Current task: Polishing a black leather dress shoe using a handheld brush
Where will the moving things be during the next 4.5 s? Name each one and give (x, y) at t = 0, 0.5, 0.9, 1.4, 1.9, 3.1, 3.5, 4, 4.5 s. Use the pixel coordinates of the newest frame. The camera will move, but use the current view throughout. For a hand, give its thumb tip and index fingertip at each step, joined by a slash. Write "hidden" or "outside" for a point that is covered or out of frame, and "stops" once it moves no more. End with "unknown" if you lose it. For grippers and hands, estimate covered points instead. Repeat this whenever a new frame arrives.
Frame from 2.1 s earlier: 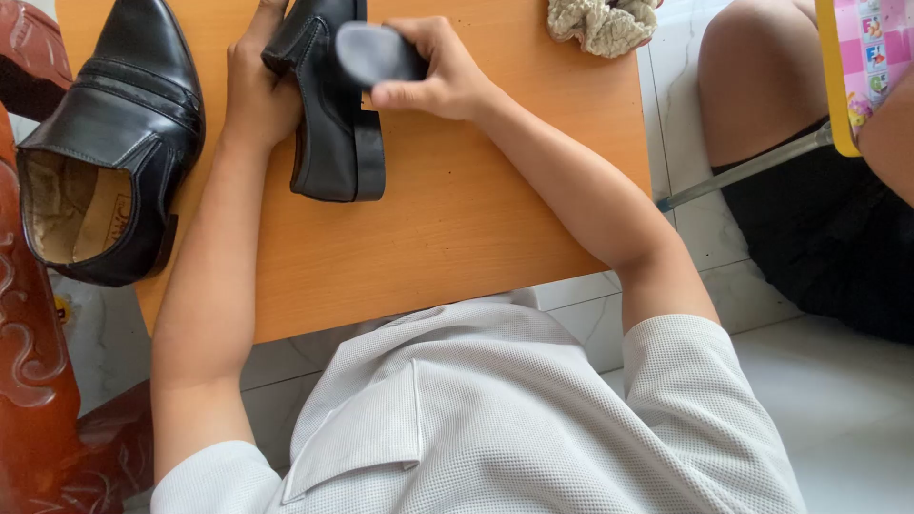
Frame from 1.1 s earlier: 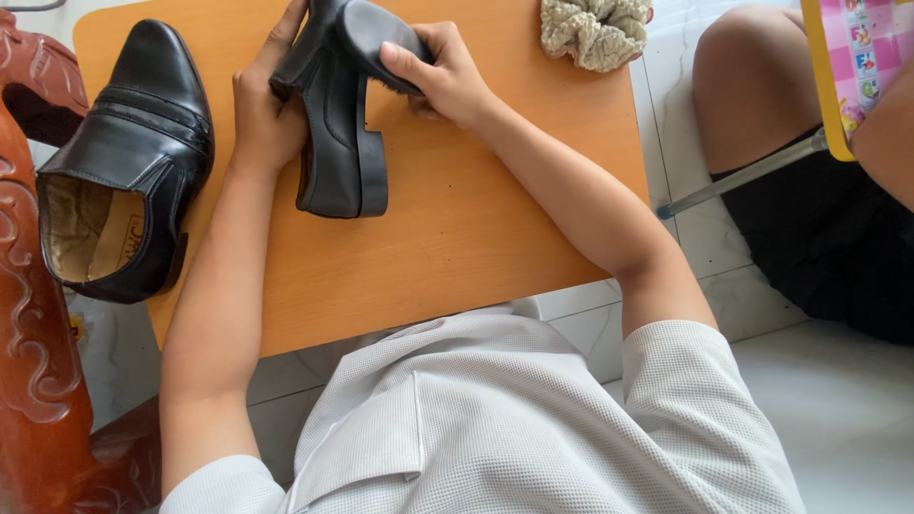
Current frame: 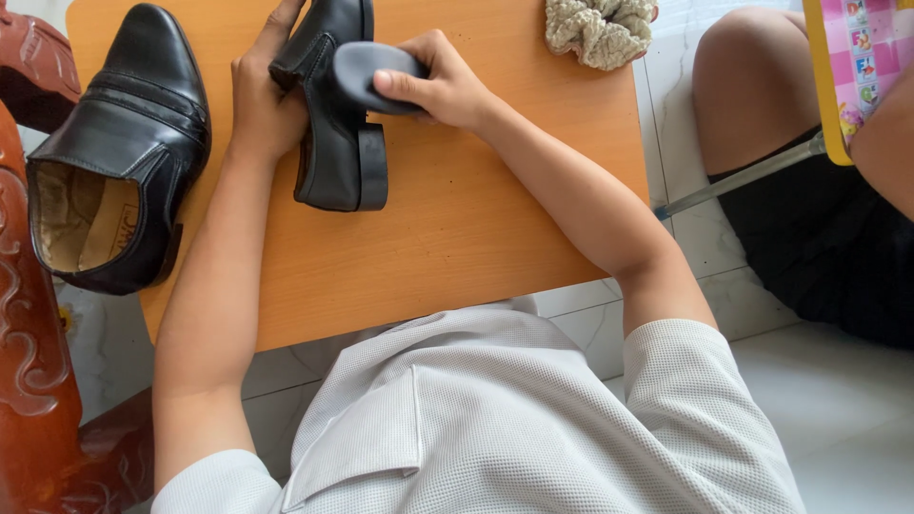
oval dark grey shoe brush: (378, 77) (378, 89) (379, 80) (389, 42) (388, 114) (385, 103) (393, 39) (389, 46) (385, 89)
left hand: (300, 71)/outside (303, 65)/outside (308, 60)/outside (291, 77)/outside (292, 79)/(313, 2) (295, 72)/(314, 17) (290, 75)/(315, 29) (293, 71)/(311, 47) (300, 69)/(305, 60)
right hand: (375, 80)/(413, 96) (378, 103)/(383, 105) (378, 92)/(400, 108) (387, 43)/(419, 67) (392, 129)/(402, 120) (385, 113)/(424, 101) (394, 23)/(431, 53) (391, 38)/(413, 59) (382, 96)/(433, 88)

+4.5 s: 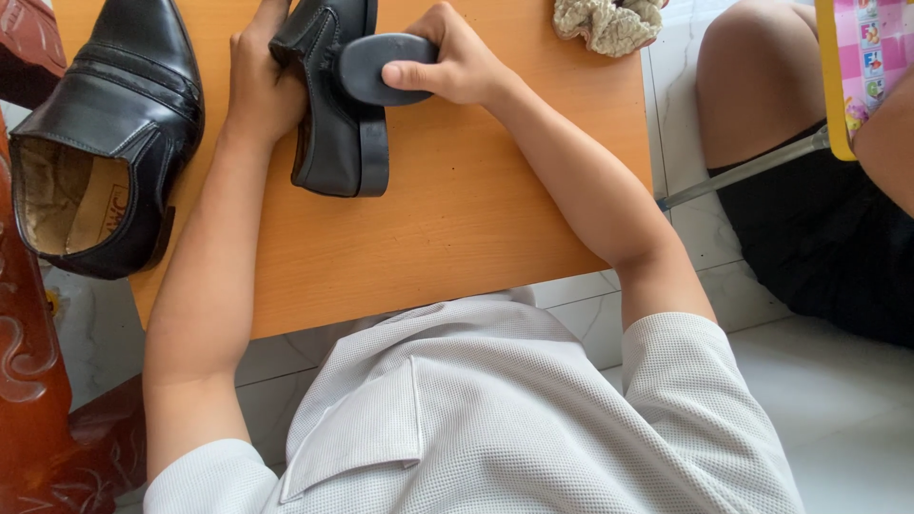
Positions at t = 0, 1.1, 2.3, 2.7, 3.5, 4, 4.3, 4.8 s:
plain black leather loafer: (330, 79) (340, 74) (338, 75) (338, 76) (341, 118) (365, 134) (379, 139) (360, 139)
oval dark grey shoe brush: (386, 69) (407, 6) (397, 28) (393, 21) (394, 44) (396, 33) (400, 9) outside
left hand: (296, 45)/(302, 35) (291, 59)/outside (295, 51)/outside (293, 56)/outside (317, 47)/outside (369, 83)/(371, 26) (339, 58)/(378, 21) (328, 59)/(369, 28)
right hand: (382, 76)/(436, 70) outside/(422, 19) (400, 28)/(413, 47) (401, 12)/(419, 37) (399, 36)/(379, 39) (402, 26)/(405, 30) outside/(441, 15) outside/(439, 21)

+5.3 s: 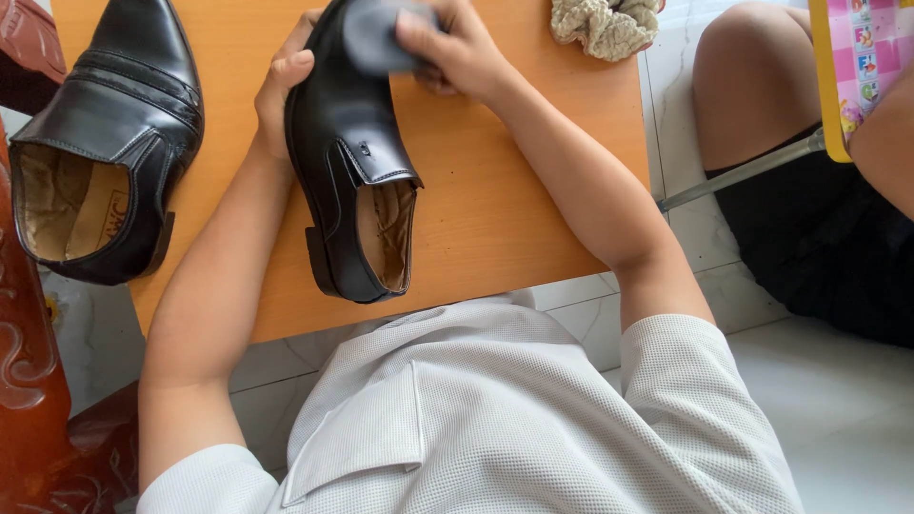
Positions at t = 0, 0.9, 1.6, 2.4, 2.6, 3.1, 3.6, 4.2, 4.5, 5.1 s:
oval dark grey shoe brush: (386, 36) (390, 36) (406, 23) (400, 38) (379, 91) (380, 86) (382, 92) (378, 98) (379, 100) (391, 81)
left hand: (310, 54)/(345, 28) (324, 55)/(357, 39) (332, 49)/(360, 44) (332, 45)/(364, 45) (317, 50)/(370, 39) (330, 59)/(351, 76) (334, 57)/(378, 46) (336, 58)/(383, 32) (340, 56)/(382, 44) (339, 57)/(386, 30)
right hand: (401, 25)/(402, 46) (407, 18)/(426, 32) outside/(447, 24) (415, 18)/(436, 27) (392, 76)/(408, 62) (393, 74)/(405, 57) (391, 79)/(401, 62) (391, 86)/(401, 69) (398, 90)/(396, 62) (398, 66)/(411, 59)

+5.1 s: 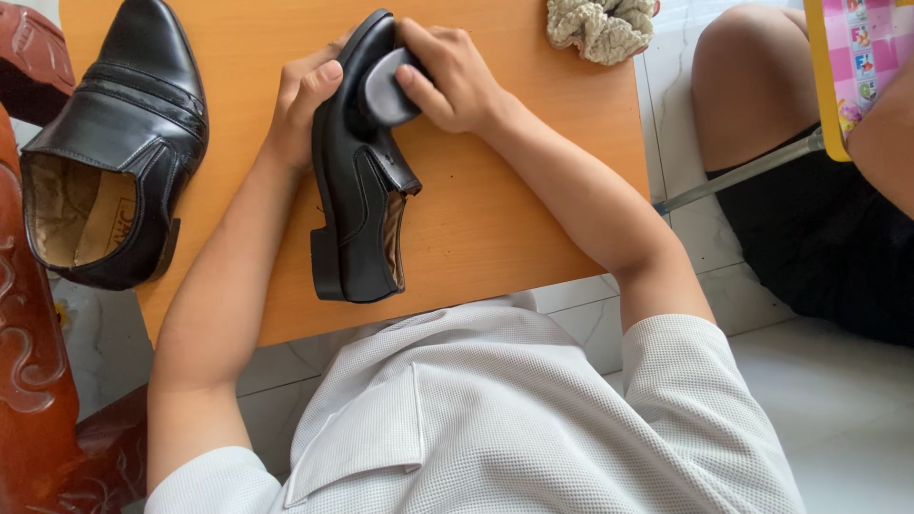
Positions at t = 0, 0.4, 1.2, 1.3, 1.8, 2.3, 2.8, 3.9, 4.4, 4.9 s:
oval dark grey shoe brush: (390, 87) (381, 100) (376, 110) (387, 82) (387, 75) (381, 81) (376, 118) (382, 82) (369, 131) (374, 125)
left hand: (338, 65)/(384, 37) (337, 65)/(380, 36) (334, 64)/(376, 29) (334, 62)/(377, 28) (329, 58)/(372, 34) (326, 55)/(364, 28) stops
right hand: (396, 73)/(409, 65) (390, 85)/(402, 74) (385, 94)/(402, 89) (393, 64)/(414, 67) (395, 54)/(424, 62) (391, 58)/(421, 66) (383, 103)/(399, 96) (387, 66)/(412, 67) (377, 114)/(394, 104) (380, 109)/(397, 101)

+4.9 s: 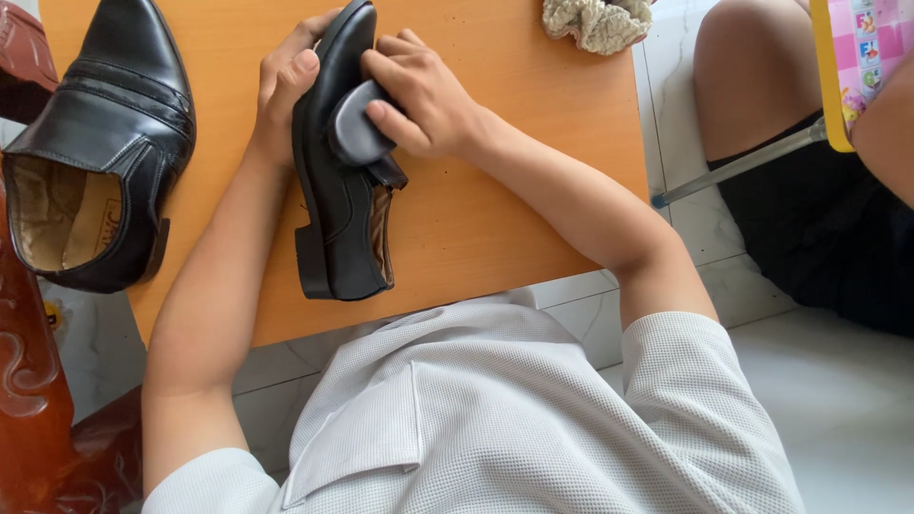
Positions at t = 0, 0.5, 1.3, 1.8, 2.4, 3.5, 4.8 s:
oval dark grey shoe brush: (363, 123) (370, 106) (367, 103) (371, 69) (379, 38) (363, 117) (372, 74)
right hand: (369, 107)/(387, 97) (375, 90)/(392, 88) (371, 91)/(385, 73) (382, 53)/(403, 50) (398, 17)/(411, 29) (373, 108)/(396, 92) (383, 57)/(408, 64)

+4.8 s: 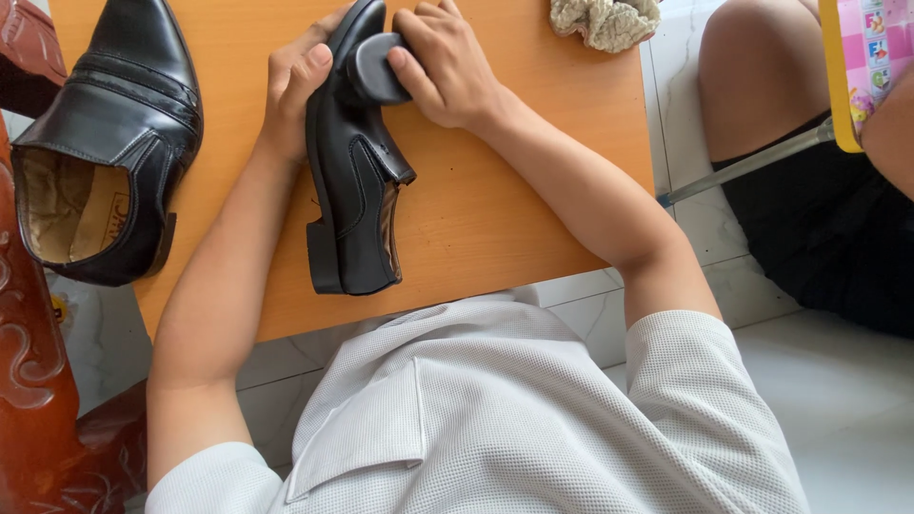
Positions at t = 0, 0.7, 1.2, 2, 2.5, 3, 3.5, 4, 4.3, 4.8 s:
oval dark grey shoe brush: (380, 69) (375, 74) (373, 91) (366, 105) (360, 116) (375, 73) (384, 44) (389, 43) (375, 82) (381, 45)
right hand: (391, 51)/(416, 59) (387, 58)/(399, 57) (380, 79)/(391, 71) (376, 90)/(392, 88) (370, 101)/(389, 92) (385, 56)/(405, 58) (397, 28)/(421, 45) (404, 26)/(426, 35) (386, 72)/(402, 59) (396, 28)/(420, 42)

